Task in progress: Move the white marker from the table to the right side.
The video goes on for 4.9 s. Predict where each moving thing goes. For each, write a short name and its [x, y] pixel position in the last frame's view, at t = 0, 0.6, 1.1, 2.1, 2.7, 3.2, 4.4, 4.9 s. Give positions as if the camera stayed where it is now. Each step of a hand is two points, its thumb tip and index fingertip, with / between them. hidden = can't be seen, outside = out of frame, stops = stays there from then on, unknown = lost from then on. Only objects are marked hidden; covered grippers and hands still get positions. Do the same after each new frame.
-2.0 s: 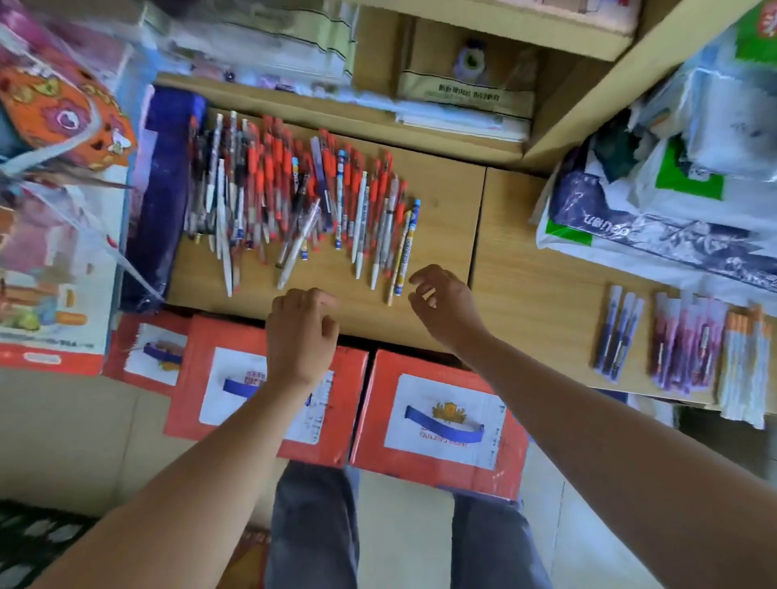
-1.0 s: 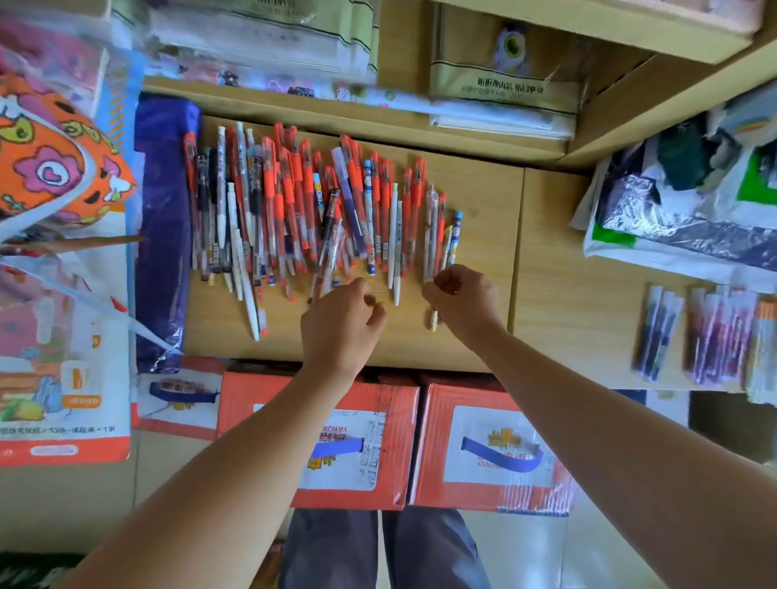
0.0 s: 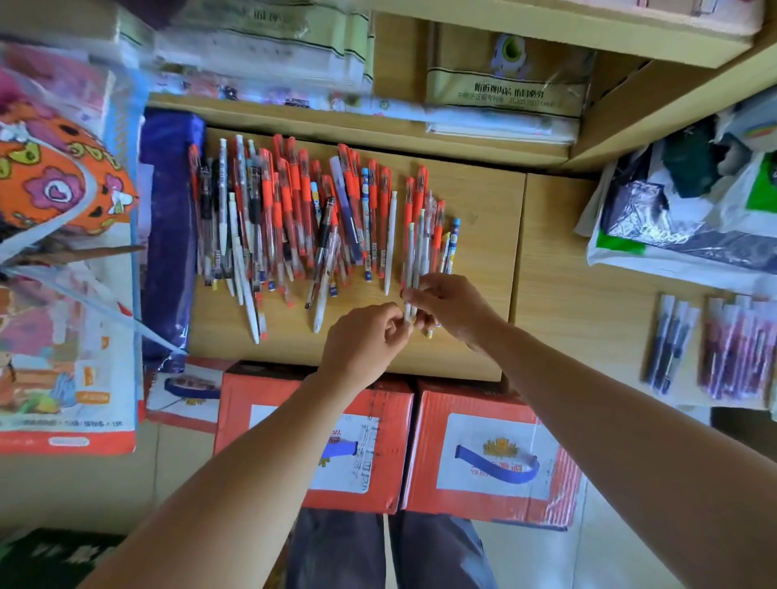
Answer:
pair of white markers: [413, 270] [412, 260] [333, 307] [311, 333] [303, 349] [288, 367] [257, 328] [333, 302]
single white marker: [390, 242] [390, 242] [390, 242] [396, 279] [416, 277] [417, 289] [424, 228] [433, 252]
left hand: [411, 319]/[402, 325] [332, 305]/[311, 297] [333, 281]/[338, 298] [316, 310]/[325, 312] [316, 318]/[315, 329] [303, 322]/[303, 339] [266, 290]/[282, 306] [336, 263]/[355, 277]
right hand: [404, 292]/[410, 300] [407, 279]/[400, 283] [367, 290]/[367, 300] [397, 306]/[398, 319] [422, 296]/[414, 282] [424, 302]/[422, 292] [419, 242]/[414, 262] [425, 272]/[429, 297]

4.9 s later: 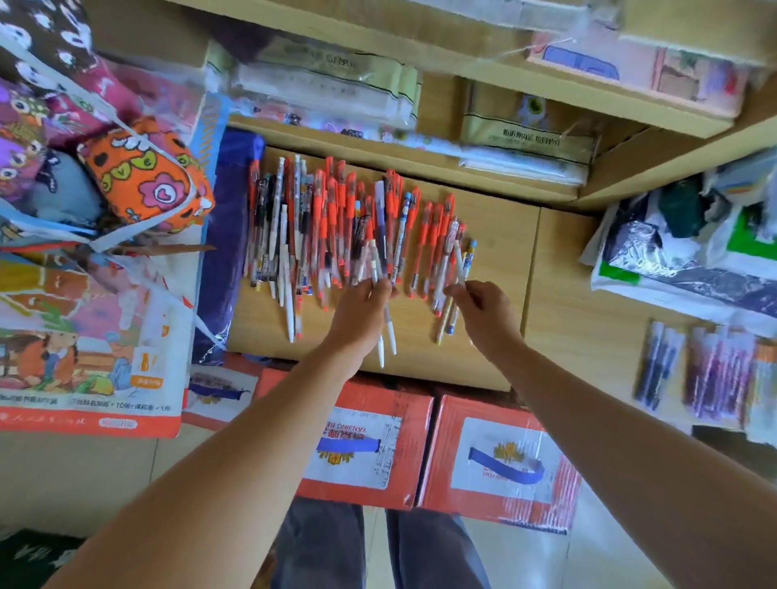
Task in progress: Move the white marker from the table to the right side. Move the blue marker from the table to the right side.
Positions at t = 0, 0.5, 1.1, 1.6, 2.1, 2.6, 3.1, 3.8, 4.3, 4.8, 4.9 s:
pair of white markers: [380, 306] [523, 337] [584, 345] [597, 340] [605, 351] [602, 350] [591, 353] stops
single white marker: [460, 270] [604, 345] [623, 337] [622, 335] [621, 341] [631, 345] [631, 364] stops
clear pinkish-white pens: [358, 290] [358, 290] [358, 290] [358, 290] [358, 290] [358, 290] [358, 290] [358, 290] [358, 290] [366, 277] [373, 276]
left hand: [382, 272]/[397, 286] [527, 313]/[537, 329] [590, 325]/[588, 341] [593, 340]/[578, 329] [594, 359]/[603, 335] [584, 347]/[589, 332] [582, 340]/[594, 320] [496, 322]/[504, 315] [281, 320]/[277, 313] [293, 308]/[285, 306] [294, 300]/[286, 295]
right hand: [454, 287]/[455, 310] [600, 351]/[611, 348] [611, 352]/[617, 350] [587, 367]/[604, 365] [618, 347]/[627, 349] [627, 357]/[628, 357] [594, 366]/[599, 369] [543, 321]/[545, 313] [353, 308]/[366, 316] [368, 313]/[374, 317] [380, 315]/[377, 300]

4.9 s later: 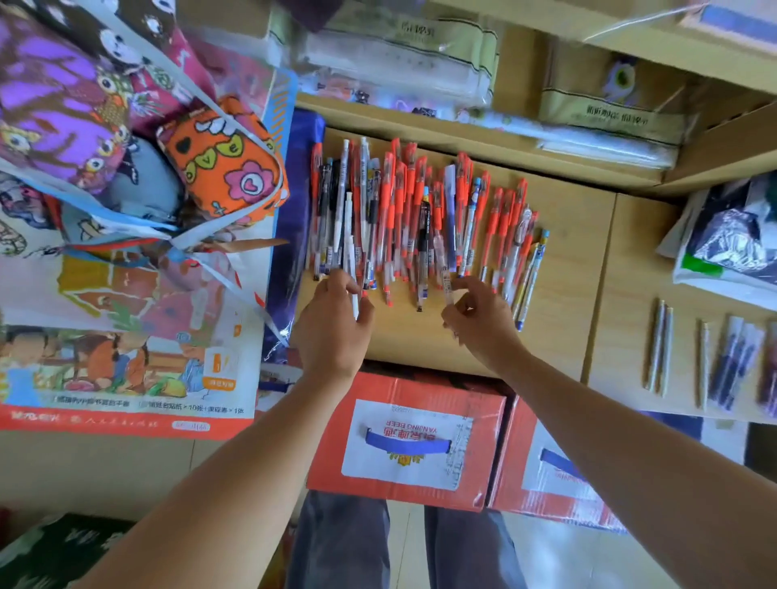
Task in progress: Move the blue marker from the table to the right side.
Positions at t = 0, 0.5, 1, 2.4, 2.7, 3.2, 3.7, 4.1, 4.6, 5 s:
clear pinkish-white pens: [443, 270] [514, 249] [518, 246] [605, 247] [599, 235] [599, 234] [611, 238] stops
blue patterned markers: [532, 279] [532, 279] [532, 279] [562, 291] [540, 288] [523, 284] [523, 284] [507, 292] [505, 229] [477, 229]
left hand: [362, 296]/[353, 291] [385, 285]/[382, 261] [412, 293]/[416, 249] [563, 300]/[587, 273] [547, 281]/[545, 262] [533, 280]/[528, 250] [467, 297]/[475, 282] [422, 310]/[428, 301] [438, 291]/[453, 246] [420, 287]/[436, 239]
right hand: [449, 311]/[445, 295] [497, 279]/[505, 281] [493, 282]/[518, 275] [616, 281]/[621, 273] [621, 257]/[628, 235] [608, 249]/[613, 223] [511, 276]/[527, 271] [491, 285]/[510, 296] [499, 247]/[500, 248] [482, 244]/[484, 241]

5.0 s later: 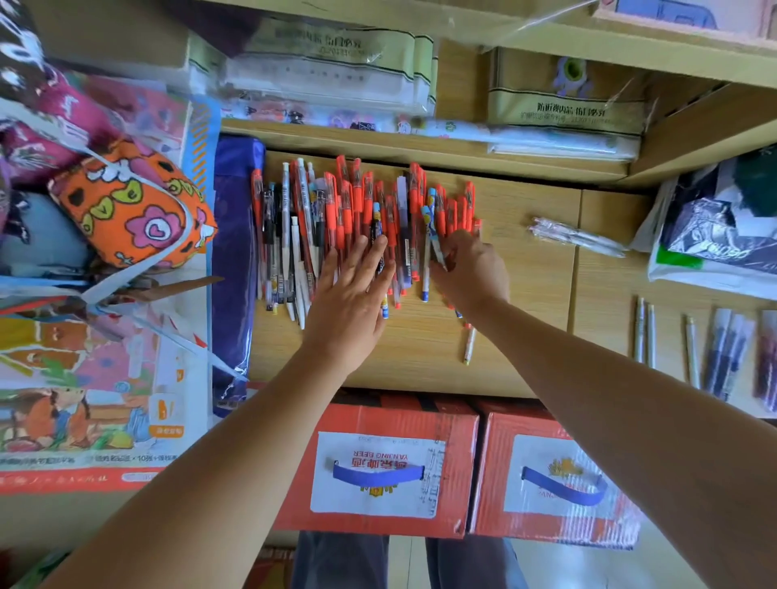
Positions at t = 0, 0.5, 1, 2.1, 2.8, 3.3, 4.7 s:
blue patterned markers: [435, 240] [434, 255] [440, 259] [331, 318] [329, 318] [334, 318] [644, 351]
black markers: hidden hidden hidden [382, 256] [434, 254] stops
left hand: [379, 308]/[391, 256] [373, 307]/[382, 258] [370, 308]/[376, 271] [330, 284]/[332, 314] [330, 279]/[338, 304] [334, 282]/[344, 302] [638, 354]/[629, 363]
right hand: [441, 256]/[444, 253] [425, 254]/[441, 265] [437, 268]/[449, 274] [374, 278]/[392, 288] [378, 277]/[391, 280] [380, 294]/[401, 306] [642, 384]/[652, 397]

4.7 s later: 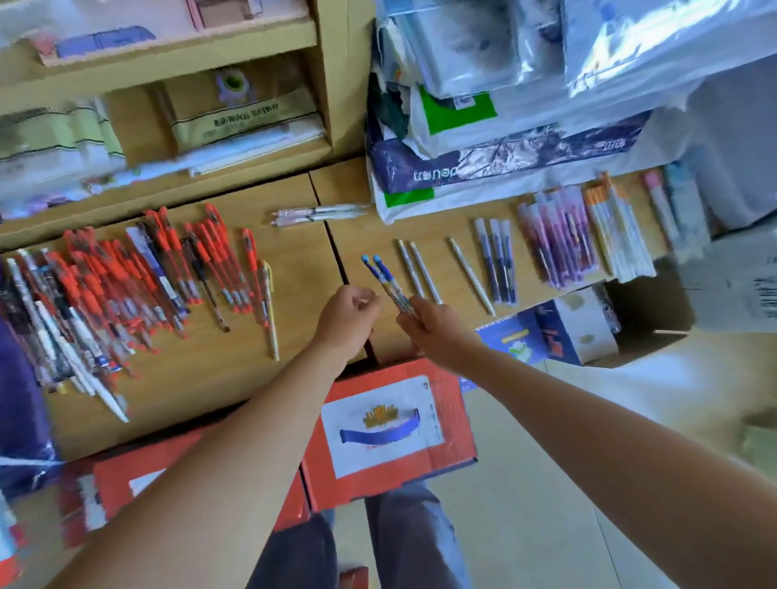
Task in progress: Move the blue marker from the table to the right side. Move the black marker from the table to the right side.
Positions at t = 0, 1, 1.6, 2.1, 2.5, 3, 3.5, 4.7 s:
pair of white markers: [419, 272] [418, 265] [433, 264] stops
left hand: [383, 292]/[380, 302] [394, 281]/[373, 283] [396, 273]/[387, 261] [375, 276]/[364, 270] [382, 280]/[377, 278] [353, 291]/[352, 285] [326, 329]/[323, 305] [300, 327]/[307, 312]
right hand: [400, 315]/[411, 323] [433, 285]/[440, 279] [442, 284]/[448, 275] [400, 287]/[408, 289] [396, 264]/[405, 265] [393, 267]/[395, 269] [386, 291]/[384, 279] [376, 291]/[379, 276]

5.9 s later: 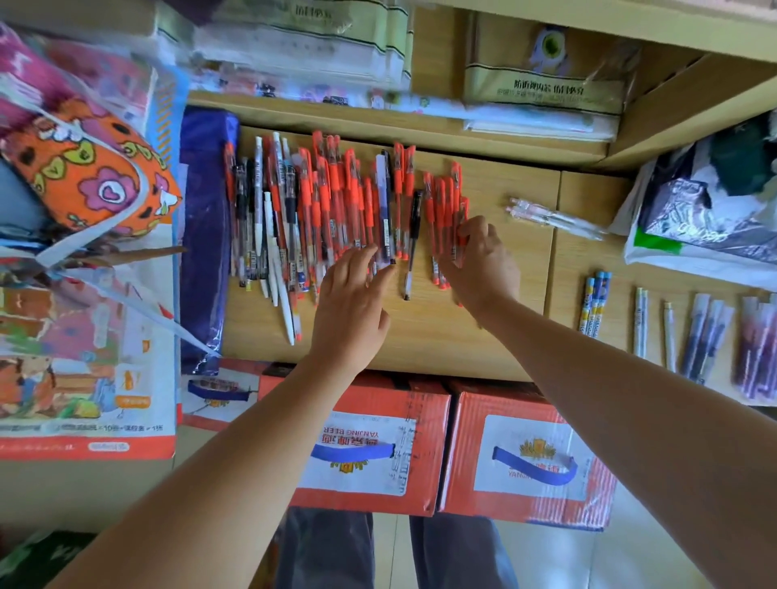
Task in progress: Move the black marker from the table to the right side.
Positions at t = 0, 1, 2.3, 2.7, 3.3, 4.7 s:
black markers: [413, 240] [392, 206] [349, 230] [369, 261] [519, 279] [461, 236]
yellow pen: [479, 275] [479, 275] [479, 275] [479, 275] hidden [397, 224]
bunch of red pens: [447, 221] [446, 218] [446, 218] [446, 218] [446, 218] [374, 200]
left hand: [373, 308]/[384, 269] [314, 290]/[321, 241] [353, 278]/[353, 278] [392, 286]/[394, 291] [539, 266]/[520, 294] [389, 281]/[389, 240]
right hand: [440, 239]/[464, 233] [393, 238]/[401, 225] [356, 256]/[360, 267] [398, 285]/[392, 292] [524, 305]/[518, 315] [465, 264]/[481, 246]

